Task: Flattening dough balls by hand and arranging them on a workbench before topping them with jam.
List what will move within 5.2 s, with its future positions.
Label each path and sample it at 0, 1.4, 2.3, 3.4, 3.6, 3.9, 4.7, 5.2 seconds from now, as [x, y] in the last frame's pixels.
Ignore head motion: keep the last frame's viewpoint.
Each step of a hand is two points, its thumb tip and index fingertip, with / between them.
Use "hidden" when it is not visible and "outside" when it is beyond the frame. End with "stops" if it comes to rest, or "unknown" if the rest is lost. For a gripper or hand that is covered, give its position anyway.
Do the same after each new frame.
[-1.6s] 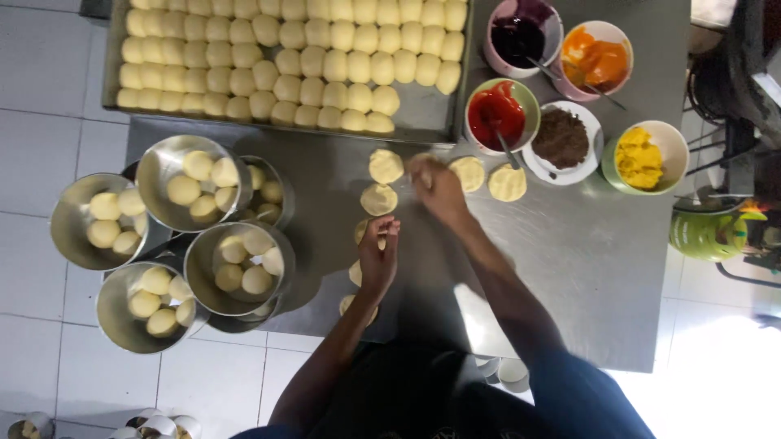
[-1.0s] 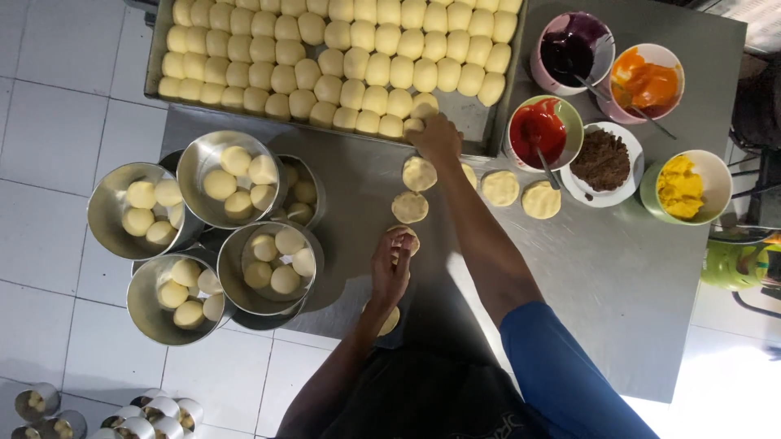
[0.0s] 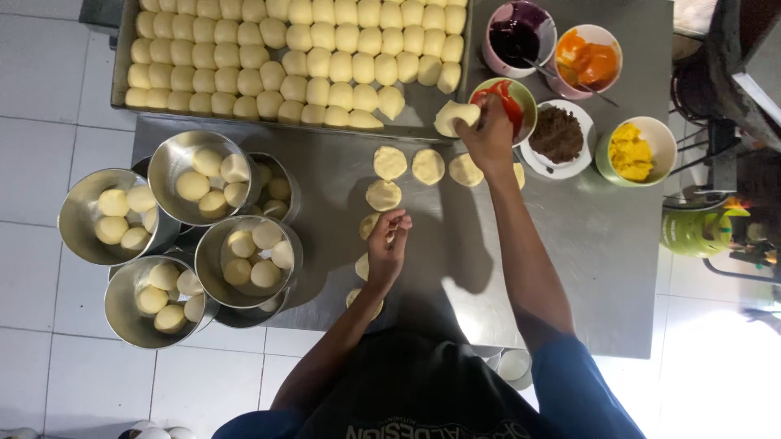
pale yellow dough ball: [455, 118] [423, 200] stops
pale yellow dough ball: [390, 101] [390, 101] [384, 101] [416, 242] [416, 263] [423, 238] stops
left hand: [404, 222]/[405, 213] [447, 235]/[427, 200] [443, 234]/[428, 204] [402, 232]/[405, 242] [406, 245]/[406, 245] [400, 250]/[397, 224] [432, 254]/[419, 228] [433, 244]/[421, 218]
right hand: [456, 120]/[475, 107] [423, 242]/[422, 207] [385, 103]/[396, 105] [420, 249]/[423, 224] [421, 269]/[419, 266] [434, 261]/[429, 238] [427, 171]/[427, 154] [368, 103]/[380, 110]

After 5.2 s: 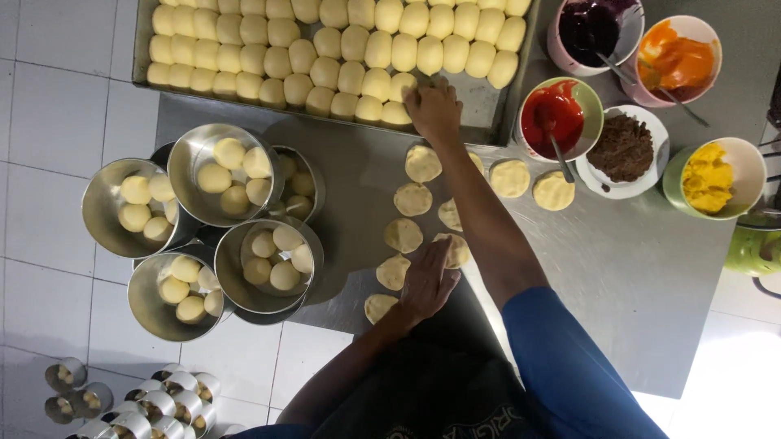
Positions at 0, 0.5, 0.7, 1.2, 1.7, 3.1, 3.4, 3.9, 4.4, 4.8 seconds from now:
pale yellow dough ball: [403, 87] [422, 85] [439, 88] [494, 90] [447, 241] [436, 281] [438, 289] [434, 295] stops
pale yellow dough ball: [395, 113] [395, 113] [395, 113] [395, 113] [395, 113] [395, 113] [395, 113] [395, 113] [391, 113] [440, 117]
left hand: [457, 270]/[448, 237] [457, 269]/[448, 237] [458, 273]/[450, 241] [455, 286]/[451, 255] [413, 232]/[421, 221] [437, 321]/[431, 277] [433, 314]/[427, 275] [429, 304]/[424, 266] [427, 291]/[423, 256] [421, 291]/[417, 257]
right hand: [406, 93]/[419, 100] [427, 83]/[437, 77] [450, 84]/[461, 82] [505, 89]/[523, 85] [448, 245]/[445, 217] [425, 326]/[429, 288] [446, 276]/[461, 244] [417, 121]/[428, 120] [386, 114]/[399, 91] [446, 111]/[460, 99]

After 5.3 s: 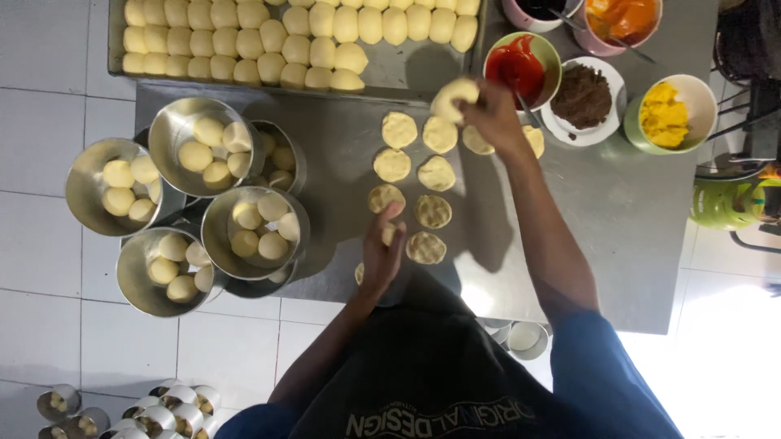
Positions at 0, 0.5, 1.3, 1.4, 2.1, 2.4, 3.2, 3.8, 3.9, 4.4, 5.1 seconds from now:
pale yellow dough ball: [454, 99] [418, 234] [410, 296] [408, 289] [416, 291] stops
pale yellow dough ball: [350, 59] [350, 59] [350, 59] [350, 59] [350, 59] [350, 59] [350, 59] [358, 61] [369, 56] [431, 53] [449, 227]
left hand: [403, 223]/[397, 202] [405, 235]/[407, 226] [411, 326]/[412, 290] [407, 330]/[408, 292] [408, 312]/[408, 289] [413, 299]/[410, 276] [411, 270]/[410, 252] [403, 259]/[402, 245] [402, 259]/[402, 245] [408, 253]/[407, 237] [448, 200]/[444, 204]
right hand: [458, 105]/[459, 88] [416, 241]/[414, 220] [423, 314]/[417, 293] [418, 332]/[413, 292] [433, 286]/[425, 266] [434, 220]/[429, 210] [364, 77]/[380, 88] [361, 63]/[367, 55] [379, 58]/[383, 51] [441, 54]/[454, 46] [445, 229]/[442, 226]

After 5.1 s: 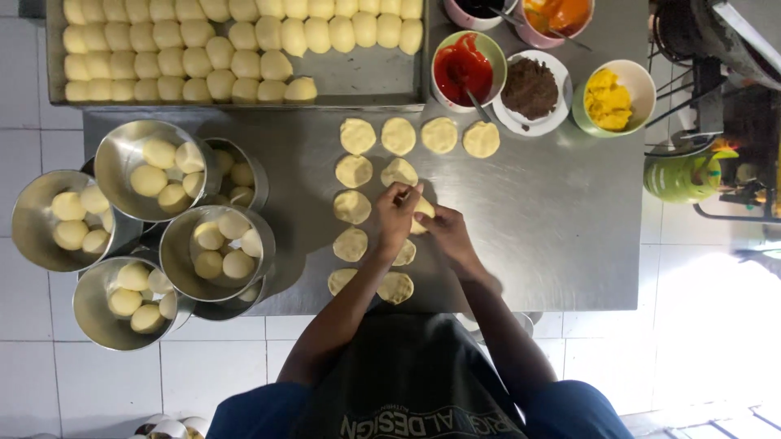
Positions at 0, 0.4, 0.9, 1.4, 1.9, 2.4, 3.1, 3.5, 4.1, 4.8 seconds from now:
pale yellow dough ball: [420, 213] [445, 171] [438, 172] [444, 165] stops
pale yellow dough ball: [300, 90] [300, 90] [300, 90] [300, 90] [306, 79] [350, 71] [382, 180] [432, 210] [482, 168] [481, 170]
left hand: [417, 188]/[414, 192] [442, 188]/[433, 158] [429, 188]/[420, 156] [356, 199]/[353, 174] [343, 196]/[344, 177] [352, 203]/[353, 181] [366, 182]/[372, 172] [427, 194]/[428, 187] [467, 197]/[457, 159] [470, 181]/[465, 153]
right hand: [418, 217]/[415, 215] [438, 198]/[443, 167] [440, 192]/[448, 162] [340, 82]/[332, 71] [302, 90]/[312, 74] [357, 70]/[368, 57] [385, 187]/[381, 176] [428, 212]/[428, 207] [462, 196]/[480, 166] [470, 212]/[483, 187]

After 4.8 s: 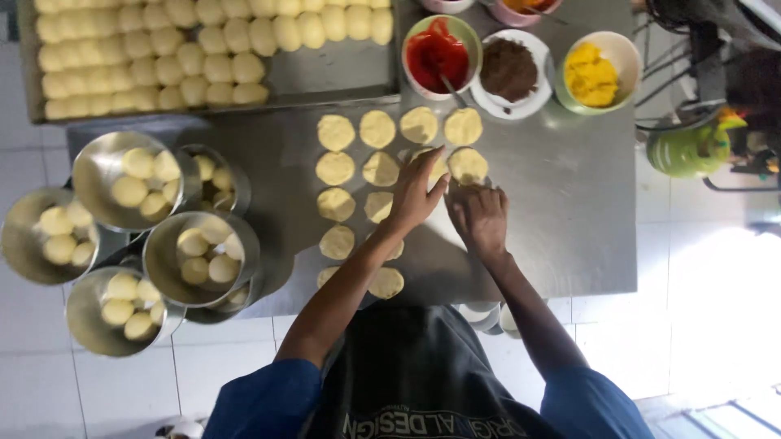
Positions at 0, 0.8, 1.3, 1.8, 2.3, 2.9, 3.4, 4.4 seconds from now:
pale yellow dough ball: [250, 94] [250, 94] [251, 92] [263, 86] [306, 79] [362, 127] [389, 214] [415, 206]
left hand: [448, 176]/[440, 147] [341, 215]/[334, 195] [330, 213]/[323, 194] [330, 211]/[323, 192] [346, 212]/[337, 193] [336, 201]/[331, 182] [386, 206]/[385, 209] [400, 215]/[397, 190]
right hand: [452, 207]/[463, 181] [286, 101]/[290, 90] [247, 99]/[272, 101] [264, 80]/[270, 72] [315, 71]/[328, 62] [372, 123]/[363, 106] [387, 220]/[385, 192] [427, 239]/[424, 208]

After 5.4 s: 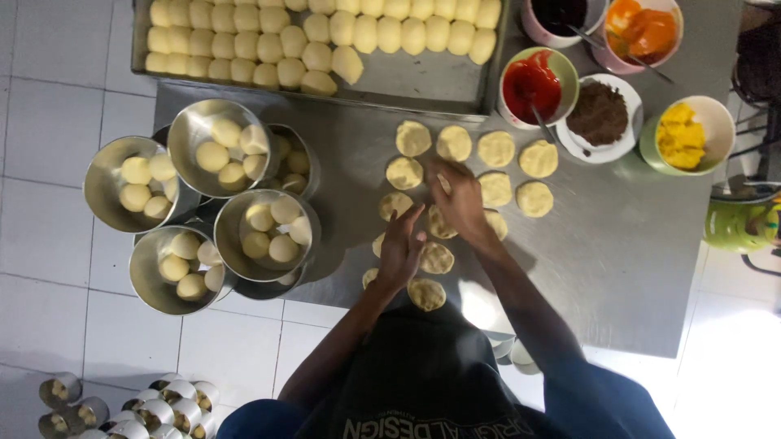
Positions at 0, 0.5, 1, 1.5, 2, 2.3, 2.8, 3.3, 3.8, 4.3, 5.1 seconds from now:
pale yellow dough ball: [347, 65] [347, 65] [338, 57] [361, 60] [404, 94] [421, 214] [442, 267] [457, 286] [518, 244] [518, 241] [529, 233]
left hand: [422, 232]/[420, 205] [397, 213]/[395, 193] [388, 207]/[389, 189] [394, 213]/[394, 194] [399, 220]/[395, 200] [402, 226]/[402, 206] [433, 250]/[436, 245] [461, 262]/[451, 257] [504, 259]/[502, 228] [493, 271]/[489, 233] [420, 253]/[410, 223]
right hand: [433, 176]/[432, 164] [363, 86]/[366, 77] [337, 63]/[352, 64] [369, 63]/[381, 65] [414, 97]/[429, 84] [424, 223]/[422, 195] [442, 269]/[445, 252] [459, 286]/[456, 279] [515, 267]/[526, 242] [480, 286]/[501, 250] [377, 127]/[378, 117]

